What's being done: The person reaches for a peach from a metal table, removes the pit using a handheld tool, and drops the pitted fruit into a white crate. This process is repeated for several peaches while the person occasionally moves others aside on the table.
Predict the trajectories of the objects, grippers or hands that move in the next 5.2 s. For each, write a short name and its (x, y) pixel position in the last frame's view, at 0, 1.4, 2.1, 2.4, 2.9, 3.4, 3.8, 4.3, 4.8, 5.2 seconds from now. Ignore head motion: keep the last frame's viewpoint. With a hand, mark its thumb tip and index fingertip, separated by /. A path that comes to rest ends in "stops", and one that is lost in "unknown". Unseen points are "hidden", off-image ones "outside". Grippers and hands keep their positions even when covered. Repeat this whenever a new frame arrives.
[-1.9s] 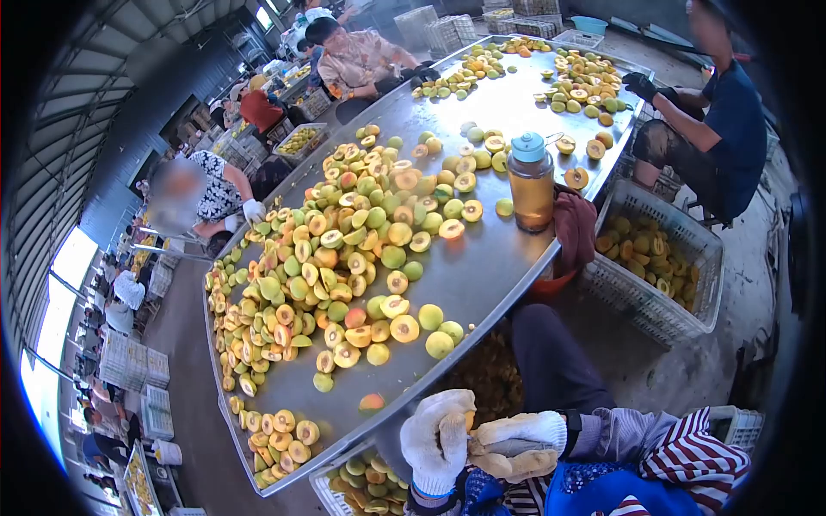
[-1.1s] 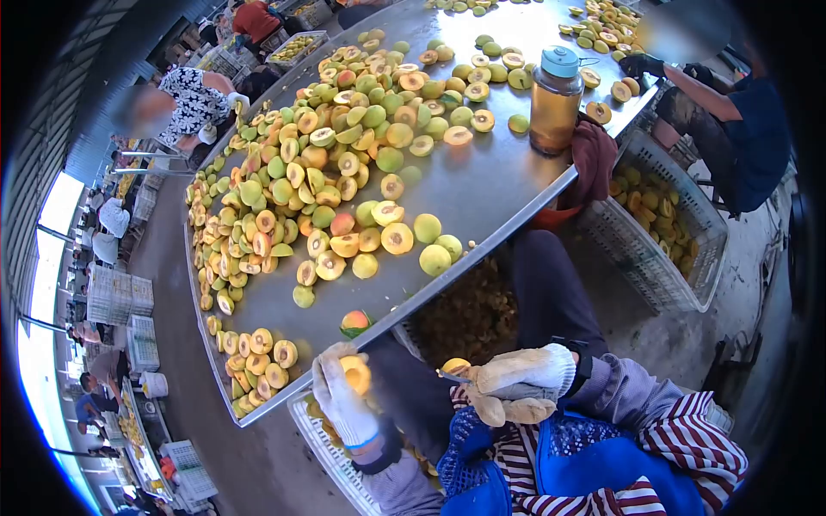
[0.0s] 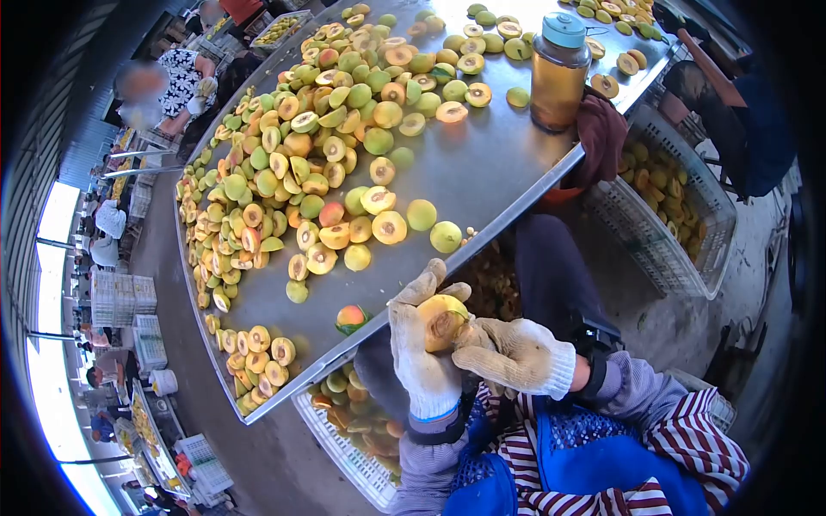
metal loop pitting tool: (454, 330) (480, 370) (462, 398) (464, 372) (445, 365) (456, 314) (448, 323) (434, 331) (427, 348) (440, 339)
yellow-green peach half: (441, 321) (485, 361) (461, 360) (354, 394) hidden hidden hidden hidden hidden hidden
peach half with leaf: (321, 258) (321, 258) (321, 258) (321, 258) (321, 258) (321, 258) (305, 233) (335, 296) (414, 337) (426, 330)
orange peach half: (334, 235) (334, 235) (334, 235) (334, 235) (334, 235) (334, 235) (346, 249) stops
left hand: (398, 309)/(430, 277) (460, 359)/(494, 338) (396, 331)/(453, 318) (329, 379)/(345, 369) (367, 294)/(344, 273) (400, 200)/(377, 176) (329, 244)/(316, 227) (320, 291)/(328, 279) (357, 339)/(391, 300) (380, 331)/(379, 282)
right hand: (461, 362)/(455, 349) (498, 366)/(476, 387) (478, 388)/(476, 422) (490, 376)/(497, 414) (467, 374)/(475, 401) (465, 318)/(481, 357) (457, 329)/(471, 367) (444, 341)/(458, 371) (429, 380)/(435, 373) (446, 363)/(460, 380)

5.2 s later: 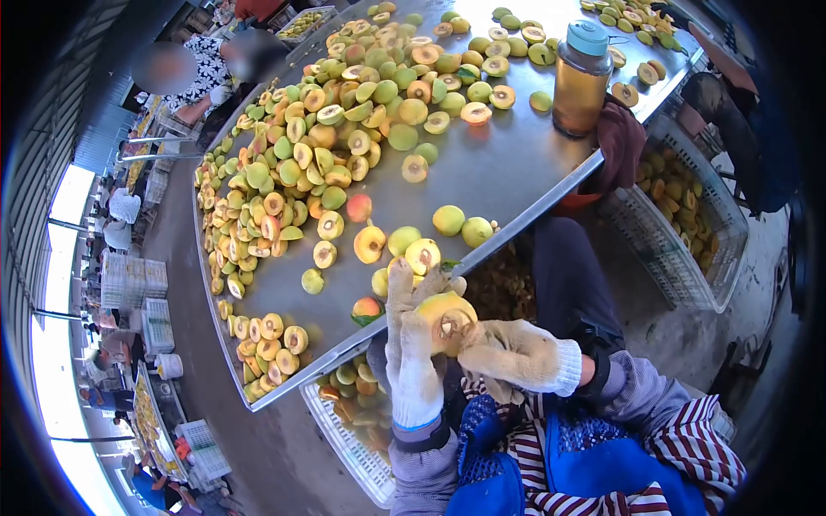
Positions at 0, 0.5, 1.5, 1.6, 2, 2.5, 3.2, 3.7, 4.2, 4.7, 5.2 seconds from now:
metal loop pitting tool: (461, 329) (463, 347) (479, 328) (477, 320) (478, 327) (477, 339) (503, 330) (512, 332) (507, 341) (501, 351) (479, 368)
peach half with leaf: (445, 321) (433, 333) (467, 313) (466, 307) (463, 321) (460, 335) (490, 308) (508, 306) (499, 321) (502, 330) (481, 352)
left hand: (406, 315)/(404, 270) (404, 336)/(423, 293) (458, 322)/(444, 276) (452, 306)/(447, 267) (428, 309)/(446, 275) (420, 339)/(437, 292) (490, 299)/(489, 268) (510, 296)/(511, 272) (515, 329)/(505, 283) (487, 333)/(509, 296) (434, 345)/(477, 315)
right hand: (466, 352)/(477, 371) (460, 378)/(464, 378) (524, 354)/(490, 379) (516, 339)/(491, 374) (482, 350)/(488, 375) (479, 369)/(477, 373) (535, 337)/(517, 384) (531, 330)/(535, 375) (525, 338)/(546, 389) (519, 345)/(542, 394) (501, 367)/(520, 417)

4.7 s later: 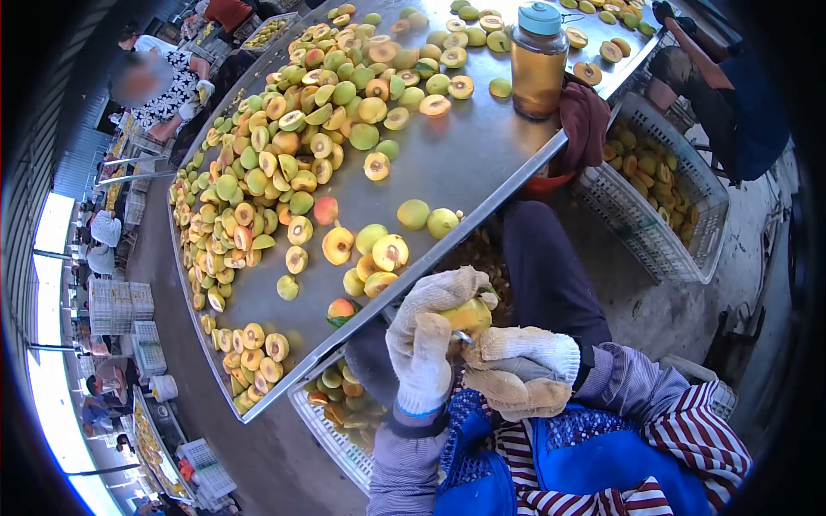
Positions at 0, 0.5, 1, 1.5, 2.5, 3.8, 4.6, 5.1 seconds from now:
metal loop pitting tool: (463, 339) (442, 359) (424, 369) (420, 372) (428, 323) (449, 327) (452, 338) (462, 340)
peach half with leaf: (465, 319) (438, 348) (419, 357) hidden hidden hidden hidden hidden
large yellow peach half: (381, 284) (381, 284) (381, 284) (381, 284) hidden (437, 317) (429, 329) (446, 325)
pale peach half with pit: (390, 252) (390, 252) (390, 252) (390, 252) (387, 252) (381, 268) stops
left hand: (438, 321)/(464, 283) (387, 337)/(433, 304) (359, 346)/(401, 311) (331, 396)/(323, 383) (384, 255)/(354, 246) (393, 301)/(418, 266) (385, 326)/(409, 290) (429, 336)/(424, 285)
right hand: (482, 332)/(510, 381) (465, 356)/(489, 406) (447, 374)/(471, 421) (441, 380)/(462, 410) (444, 355)/(448, 340) (455, 366)/(435, 349) (460, 372)/(462, 351) (467, 373)/(476, 387)

